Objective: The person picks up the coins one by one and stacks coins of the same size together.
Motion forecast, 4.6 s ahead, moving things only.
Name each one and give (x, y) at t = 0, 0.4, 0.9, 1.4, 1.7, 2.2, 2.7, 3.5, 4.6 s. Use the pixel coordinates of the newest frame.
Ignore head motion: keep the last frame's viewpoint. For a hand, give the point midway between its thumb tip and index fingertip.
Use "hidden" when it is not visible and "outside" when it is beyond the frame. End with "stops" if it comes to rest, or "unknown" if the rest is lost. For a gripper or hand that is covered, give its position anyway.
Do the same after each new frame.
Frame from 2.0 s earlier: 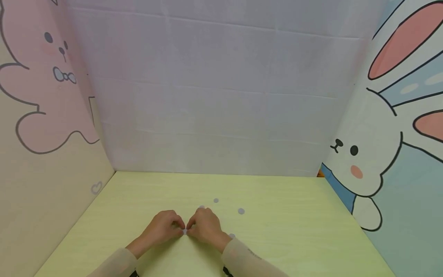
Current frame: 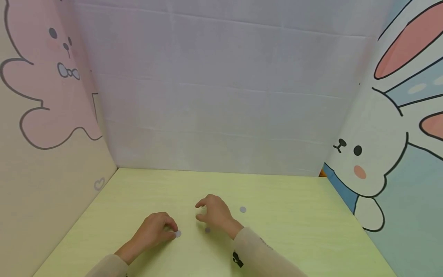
silver coin: (204, 206) (204, 206) (204, 206) (204, 206) (204, 206) (204, 207) (203, 208) (206, 212) (201, 219)
right hand: (195, 213) (202, 207) (202, 206) (202, 207) (202, 208) (202, 208) (201, 208) (204, 213) (199, 221)

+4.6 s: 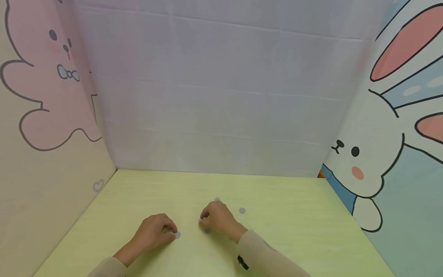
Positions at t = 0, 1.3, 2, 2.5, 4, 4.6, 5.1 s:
silver coin: (201, 220) (187, 230) (181, 233) (178, 233) stops
right hand: (199, 222) (186, 231) (180, 234) stops

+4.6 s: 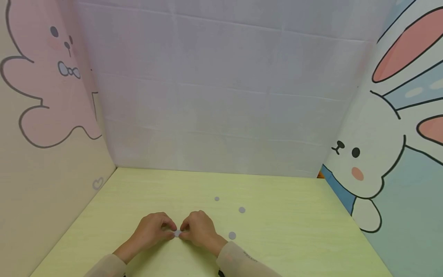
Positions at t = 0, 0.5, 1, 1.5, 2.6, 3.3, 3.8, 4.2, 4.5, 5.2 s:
right hand: (179, 234) (178, 234) (178, 234) (178, 234) (179, 234) (197, 222) (207, 221) (208, 224) (208, 225) (208, 229)

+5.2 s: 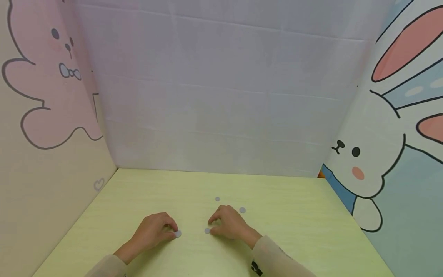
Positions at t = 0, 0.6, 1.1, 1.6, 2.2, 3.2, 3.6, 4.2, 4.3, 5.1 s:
left hand: (175, 236) (175, 236) (175, 236) (175, 236) (176, 236) (175, 236) (176, 235) (186, 233) (188, 234) (197, 236)
right hand: (208, 229) (206, 231) (206, 233) (203, 235) stops

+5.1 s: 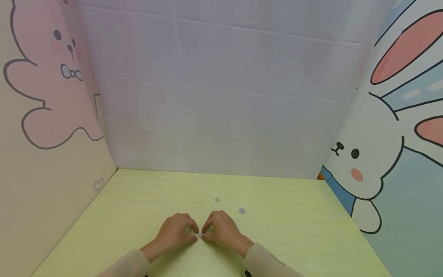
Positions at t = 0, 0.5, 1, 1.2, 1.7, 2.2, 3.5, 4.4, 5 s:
right hand: (201, 236) (200, 237) (201, 237) (203, 236) (214, 213) (218, 200) (216, 202) (216, 203) (217, 207)

